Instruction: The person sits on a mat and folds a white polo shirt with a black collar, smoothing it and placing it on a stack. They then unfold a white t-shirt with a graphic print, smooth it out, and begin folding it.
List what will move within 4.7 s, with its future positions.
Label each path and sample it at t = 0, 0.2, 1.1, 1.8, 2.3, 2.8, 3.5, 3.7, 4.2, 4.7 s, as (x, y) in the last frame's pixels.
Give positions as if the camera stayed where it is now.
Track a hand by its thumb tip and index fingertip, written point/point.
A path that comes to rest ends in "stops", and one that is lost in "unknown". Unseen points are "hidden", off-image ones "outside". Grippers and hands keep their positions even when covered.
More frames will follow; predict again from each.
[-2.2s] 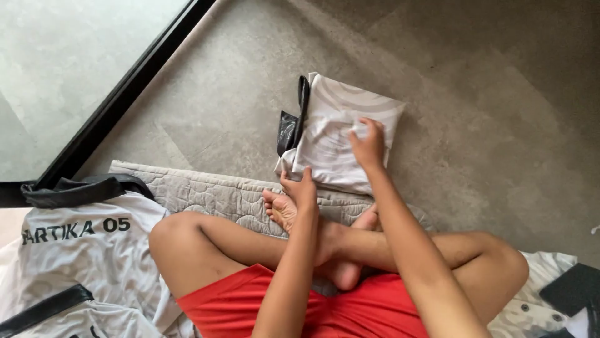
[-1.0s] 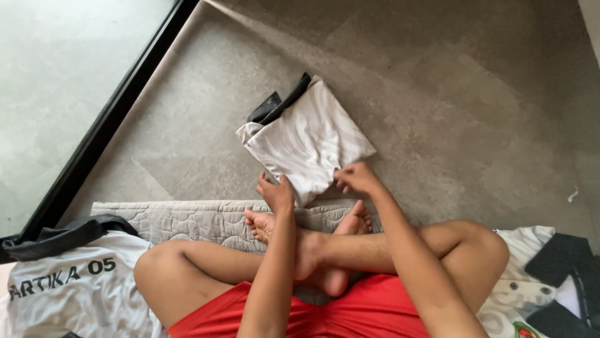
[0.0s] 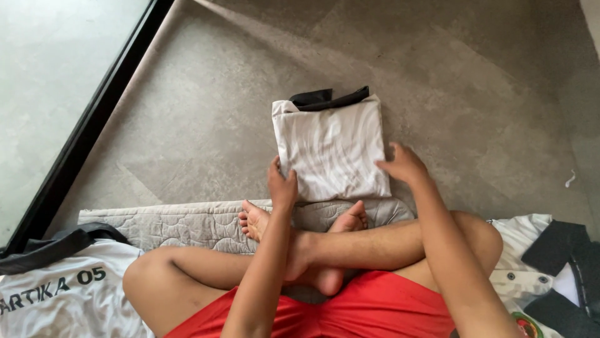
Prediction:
folded white polo shirt with black collar: (331, 150) (330, 149) (332, 133) (331, 134) (333, 140) stops
left hand: (290, 169)/(276, 155) (286, 154)/(271, 144) (276, 115)/(272, 116) (307, 123)/(291, 108) (289, 151)/(283, 161) (306, 177)/(291, 179) (293, 184)/(281, 177) (290, 180)/(276, 178) (286, 196)/(274, 190) (298, 230)/(286, 228)
right hand: (374, 161)/(393, 147) (372, 129)/(390, 120) (377, 96)/(383, 96) (344, 114)/(354, 93) (377, 170)/(392, 170) (377, 158)/(392, 152) (375, 171)/(392, 164) (377, 173)/(397, 165) (370, 191)/(389, 168) (359, 208)/(363, 210)

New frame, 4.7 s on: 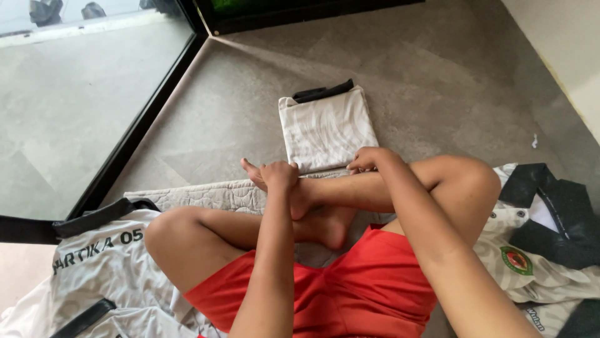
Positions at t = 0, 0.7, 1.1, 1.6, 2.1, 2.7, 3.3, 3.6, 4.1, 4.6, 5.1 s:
folded white polo shirt with black collar: (328, 129) (328, 129) (328, 129) (328, 129) (328, 129) (327, 134) (314, 126) (315, 124) (312, 124) (314, 126) (314, 129)
left hand: (294, 162)/(286, 172) (287, 196)/(288, 194) (299, 193)/(290, 195) (291, 190)/(288, 191) (289, 194)/(288, 196) (288, 159)/(279, 159) (281, 143)/(275, 149) (284, 143)/(274, 150) (288, 144)/(279, 145) (286, 155)/(274, 154) (281, 163)/(273, 155)
right hand: (349, 168)/(353, 172) (331, 184)/(348, 174) (323, 182)/(335, 174) (309, 194)/(333, 178) (315, 189)/(329, 181) (349, 130)/(366, 126) (337, 121)/(353, 118) (341, 125)/(359, 123) (342, 138)/(358, 132) (347, 151)/(358, 143) (355, 151)/(360, 149)

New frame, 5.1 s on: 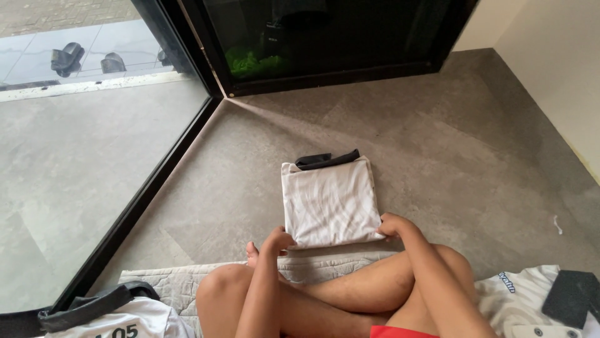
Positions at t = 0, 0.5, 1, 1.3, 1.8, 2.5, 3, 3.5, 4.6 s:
left hand: (296, 243)/(287, 230) (295, 252)/(287, 238) (288, 222)/(272, 210) (290, 190)/(284, 184) (292, 175)/(286, 170) (288, 180)/(284, 181) (289, 173)/(287, 175) (305, 172)/(304, 176) (321, 192)/(321, 200)
right hand: (375, 231)/(379, 226) (379, 239)/(383, 234) (388, 196)/(395, 197) (372, 174)/(379, 173) (359, 166)/(360, 160) (364, 170)/(364, 166) (362, 167)/(365, 165) (342, 175)/(344, 176) (326, 188)/(327, 187)

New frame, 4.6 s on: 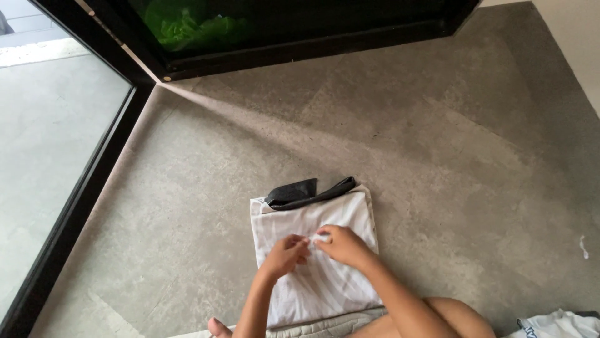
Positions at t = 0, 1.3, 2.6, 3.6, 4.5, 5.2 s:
folded white polo shirt with black collar: (318, 252) (321, 255) (311, 247) (293, 254) (311, 244) (311, 251)
left hand: (308, 239)/(308, 244) (268, 219)/(264, 219) (307, 224)/(295, 213) (282, 221)/(286, 217) (282, 275)/(263, 273) (273, 273)/(258, 254)
right hand: (315, 243)/(315, 235) (351, 205)/(362, 190) (332, 218)/(347, 197) (337, 224)/(335, 220) (359, 255)/(374, 241) (359, 253)/(370, 231)

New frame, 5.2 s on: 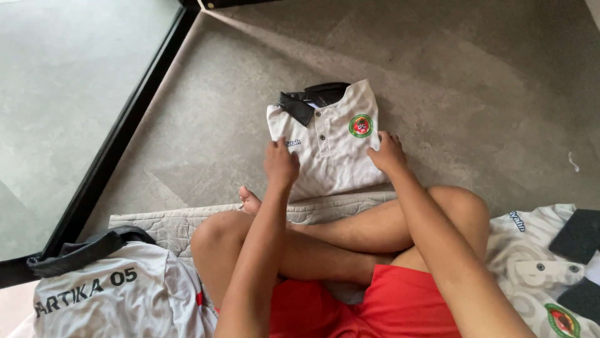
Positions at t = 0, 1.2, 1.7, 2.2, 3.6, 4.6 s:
folded white polo shirt with black collar: (327, 141) (325, 129) (327, 131) (329, 128) (324, 134) (324, 134)
left hand: (295, 154)/(283, 139) (355, 100)/(345, 102) (348, 100)/(341, 93) (350, 93)/(345, 84) (315, 129)/(312, 112) (316, 128)/(313, 107)
right hand: (368, 149)/(380, 134) (341, 120)/(352, 101) (354, 108)/(350, 104) (362, 97)/(363, 83) (329, 131)/(329, 107) (331, 131)/(329, 107)

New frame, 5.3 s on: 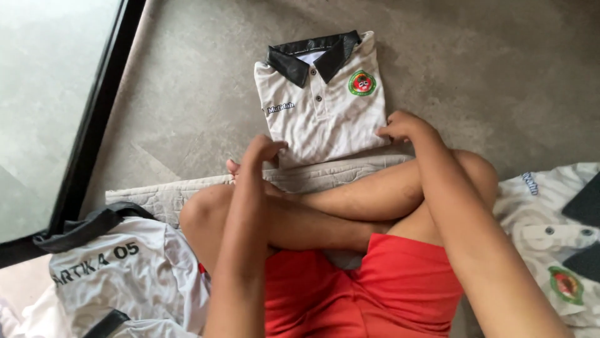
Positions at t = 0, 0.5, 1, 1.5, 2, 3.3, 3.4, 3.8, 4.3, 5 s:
folded white polo shirt with black collar: (323, 101) (322, 95) (324, 104) (322, 101) (322, 97) (318, 84) (320, 86) (317, 75) (318, 74) (323, 88)
left hand: (291, 145)/(281, 157) (277, 137)/(265, 137) (282, 152)/(275, 149) (251, 90)/(244, 96) (257, 55)/(252, 62) (258, 63)/(261, 66) (270, 71)/(258, 78) (274, 68)/(264, 75) (275, 67)/(271, 70) (279, 81)/(266, 74)
right hand: (374, 134)/(386, 133) (378, 121)/(389, 111) (385, 137)/(395, 126) (389, 81)/(396, 79) (371, 45)/(373, 40) (362, 52)/(368, 50) (360, 65)/(372, 60) (358, 61)/(366, 61) (358, 57)/(361, 55) (358, 75)/(365, 72)

